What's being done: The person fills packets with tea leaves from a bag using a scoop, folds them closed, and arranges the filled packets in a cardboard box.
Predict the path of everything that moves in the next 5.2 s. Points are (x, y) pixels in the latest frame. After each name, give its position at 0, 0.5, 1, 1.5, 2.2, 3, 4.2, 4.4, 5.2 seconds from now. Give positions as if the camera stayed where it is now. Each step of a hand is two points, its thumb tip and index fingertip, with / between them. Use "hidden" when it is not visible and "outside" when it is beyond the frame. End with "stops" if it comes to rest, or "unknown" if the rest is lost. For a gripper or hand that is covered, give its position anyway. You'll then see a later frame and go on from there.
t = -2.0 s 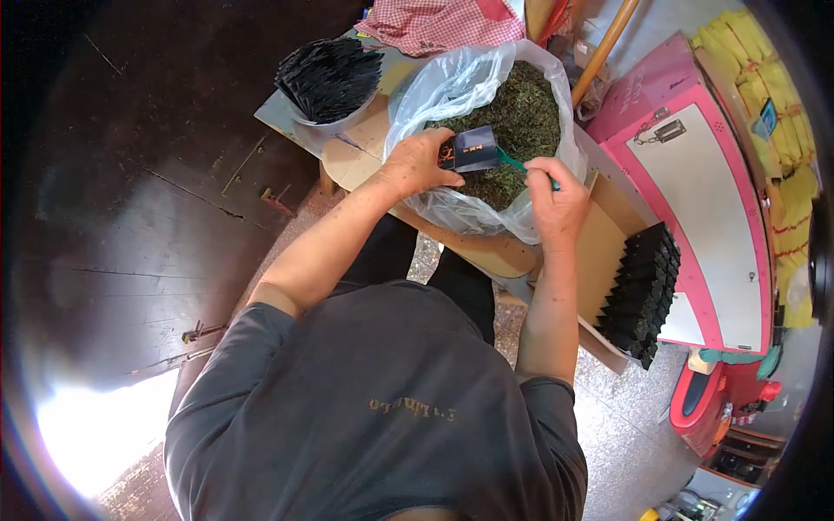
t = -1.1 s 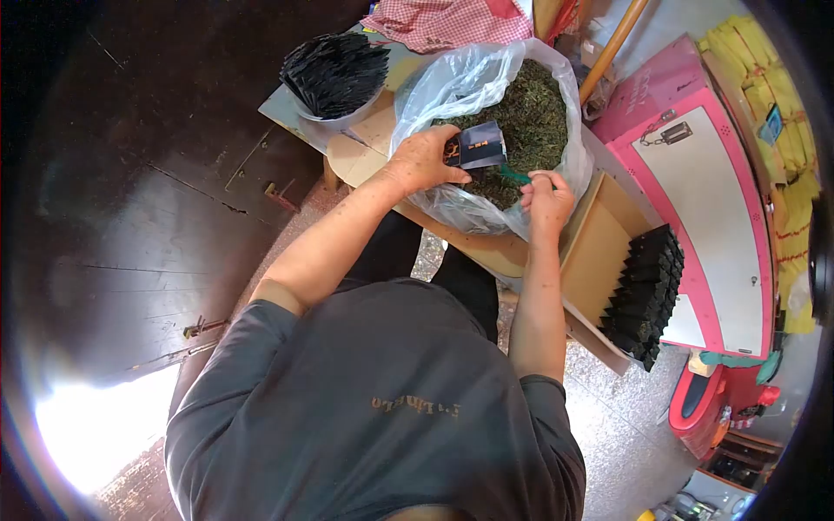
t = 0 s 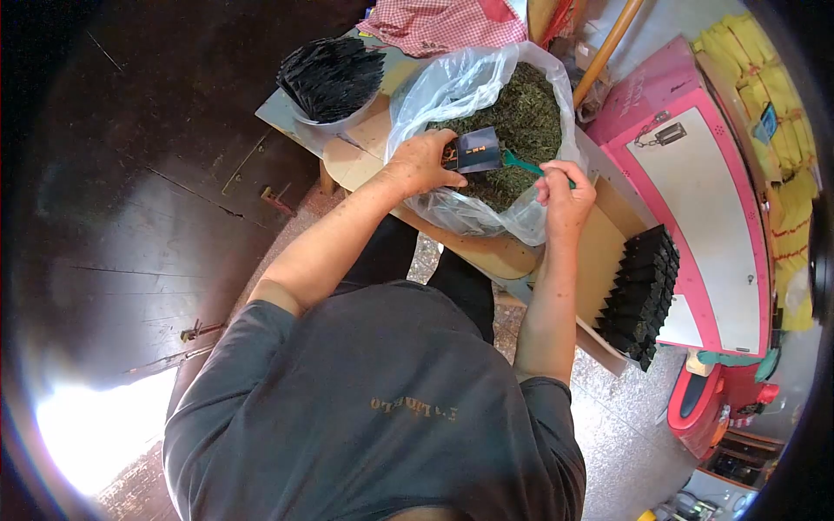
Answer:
green plastic scoop: (519, 163) (541, 159) (507, 177) (544, 164) (512, 160) (498, 181) (508, 160) (506, 157) (514, 180)
black tea packet with orange lettering: (472, 152) (471, 150) (470, 150) (470, 150) (470, 150) (469, 150) (467, 151) (467, 151) (498, 152)
right hand: (549, 169)/(542, 164) (564, 178)/(559, 170) (524, 173)/(516, 172) (577, 176)/(570, 171) (534, 167)/(528, 162) (515, 176)/(508, 176) (527, 167)/(521, 163) (526, 172)/(522, 166) (523, 180)/(536, 144)

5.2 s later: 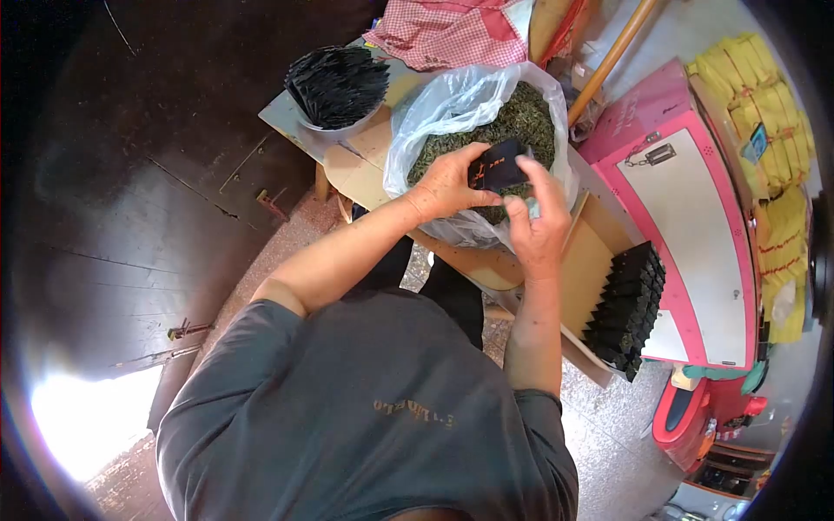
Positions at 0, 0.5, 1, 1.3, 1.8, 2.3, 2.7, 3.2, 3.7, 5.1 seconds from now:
black tea packet with orange lettering: (496, 167) (500, 170) (509, 180) (549, 226) (630, 364) (629, 376) (624, 367) (611, 355) (608, 353) hidden
left hand: (495, 202)/(489, 151) (500, 205)/(489, 156) (499, 201)/(501, 156) (523, 249)/(539, 203) (555, 294)/(579, 285) (572, 350)/(585, 342) (583, 351)/(604, 321) (578, 352)/(607, 327) (576, 353)/(605, 329) (305, 126)/(305, 113)
right hand: (519, 194)/(533, 161) (523, 188)/(537, 162) (524, 195)/(526, 182) (575, 243)/(577, 231) (640, 385)/(645, 377) (630, 395)/(635, 393) (627, 383)/(630, 381) (614, 368)/(617, 367) (612, 370)/(613, 367) (465, 279)/(461, 273)

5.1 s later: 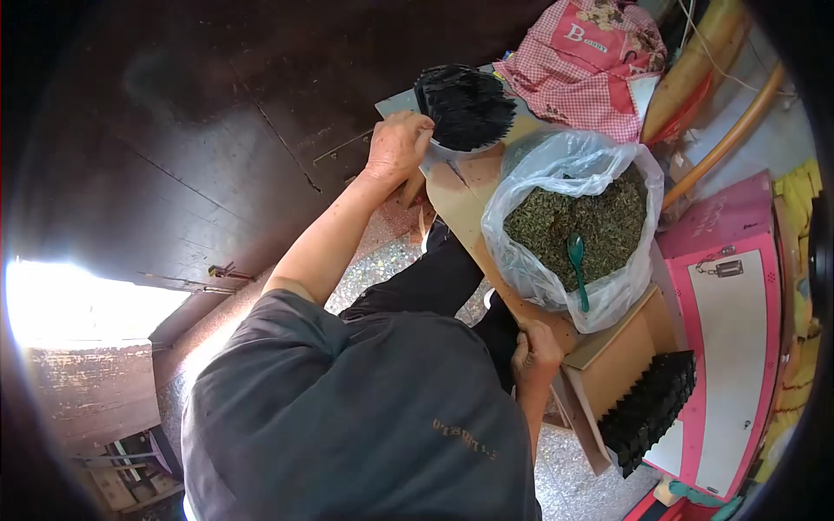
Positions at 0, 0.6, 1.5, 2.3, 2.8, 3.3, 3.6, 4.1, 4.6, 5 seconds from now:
black tea packet with orange lettering: hidden hidden (412, 100) (571, 269) (572, 278) (590, 278) (591, 288) (583, 288) stops
left hand: (426, 136)/(430, 123) (413, 110)/(425, 88) (401, 104)/(394, 101) (553, 265)/(557, 262) (560, 277)/(563, 270) (571, 280)/(597, 246) (562, 290)/(593, 263) (550, 279)/(579, 268) (547, 290)/(585, 265) (549, 293)/(584, 264)
right hand: (526, 334)/(525, 328) (515, 337)/(515, 329) (511, 335)/(511, 329) (576, 285)/(580, 269) (573, 285)/(578, 273) (602, 295)/(605, 290) (608, 306)/(613, 304) (573, 317)/(587, 302) (545, 325)/(571, 288) (545, 330)/(565, 290)

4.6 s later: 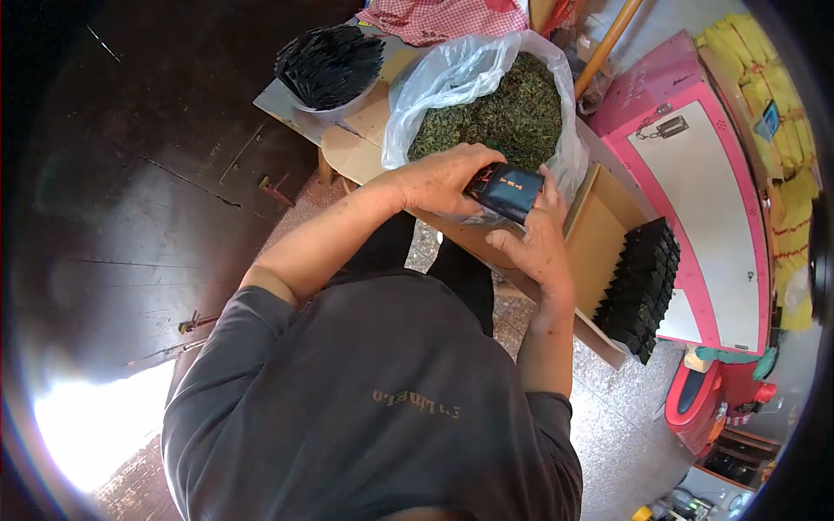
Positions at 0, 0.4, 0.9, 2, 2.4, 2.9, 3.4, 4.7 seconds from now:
green plastic scoop: (496, 162) (496, 162) (496, 162) (496, 162) (505, 172) (514, 163) (493, 164) (519, 157)
black tea packet with orange lettering: (503, 190) (501, 188) (493, 181) (470, 160) (449, 139) (434, 129) (450, 134) (471, 142)
left hand: (473, 205)/(502, 164) (476, 206)/(501, 164) (477, 210)/(493, 164) (463, 189)/(470, 139) (453, 173)/(449, 123) (442, 163)/(436, 117) (449, 166)/(442, 119) (457, 167)/(451, 136)
right hand: (481, 240)/(497, 193) (485, 246)/(491, 198) (497, 228)/(494, 192) (516, 194)/(520, 165) (514, 193)/(524, 180) (525, 176)/(529, 167) (512, 166)/(502, 163) (546, 163)/(536, 157)

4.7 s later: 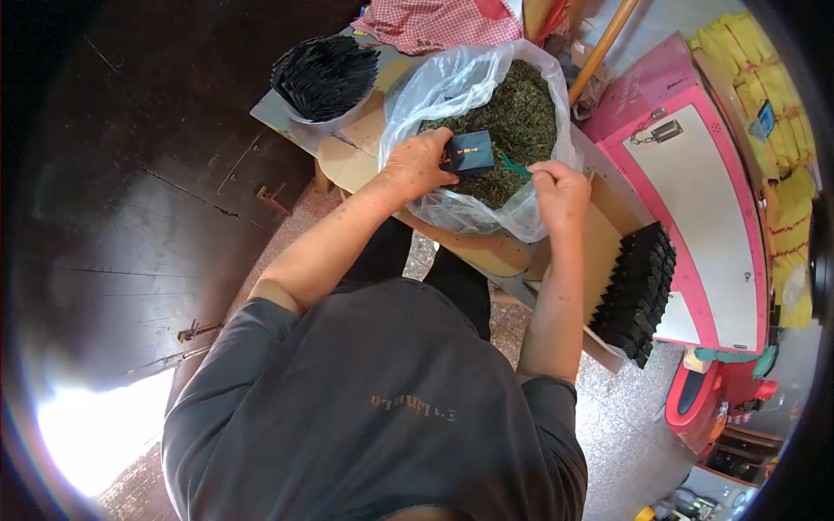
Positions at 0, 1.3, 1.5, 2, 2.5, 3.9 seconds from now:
green plastic scoop: (513, 167) (525, 167) (532, 161) (511, 164) (533, 156) (512, 164)
right hand: (540, 173)/(530, 167) (548, 174)/(539, 170) (560, 173)/(551, 167) (538, 172)/(529, 168) (557, 175)/(552, 166) (541, 172)/(532, 168)

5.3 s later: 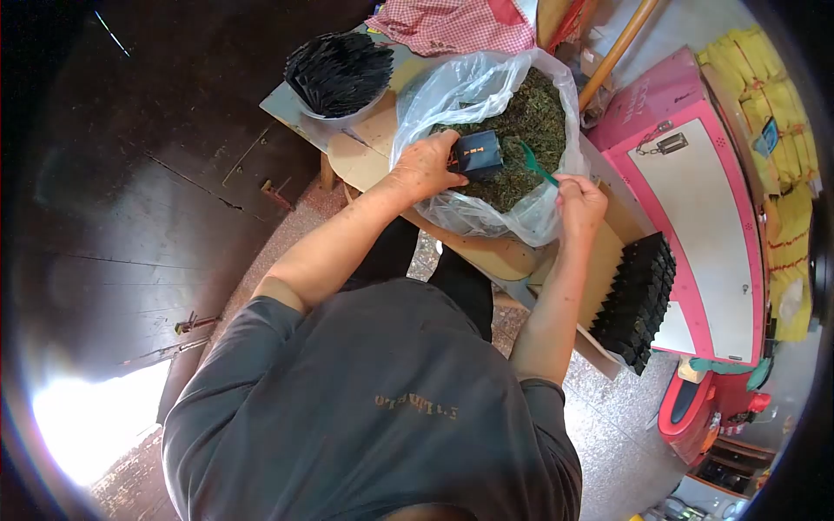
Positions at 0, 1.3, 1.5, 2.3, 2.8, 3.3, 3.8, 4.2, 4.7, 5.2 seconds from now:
green plastic scoop: (536, 165) (516, 191) stops
black tea packet with orange lettering: (474, 154) (493, 159) (489, 158) (505, 164) (511, 181) (586, 266) (636, 372) (638, 381) (637, 376) (636, 370)
left hand: (463, 181)/(455, 146) (493, 190)/(488, 140) (492, 191)/(485, 141) (499, 198)/(493, 144) (502, 199)/(508, 146) (558, 270)/(566, 252) (584, 343)/(597, 328) (582, 354)/(603, 349) (587, 351)/(606, 349) (588, 348)/(606, 346)
right hand: (564, 180)/(555, 173) (524, 185)/(526, 151) (521, 190)/(523, 154) (543, 192)/(546, 168) (536, 198)/(540, 192) (604, 292)/(613, 281) (638, 387)/(643, 387) (636, 394)/(644, 392) (636, 388)/(643, 387) (633, 381)/(641, 380)

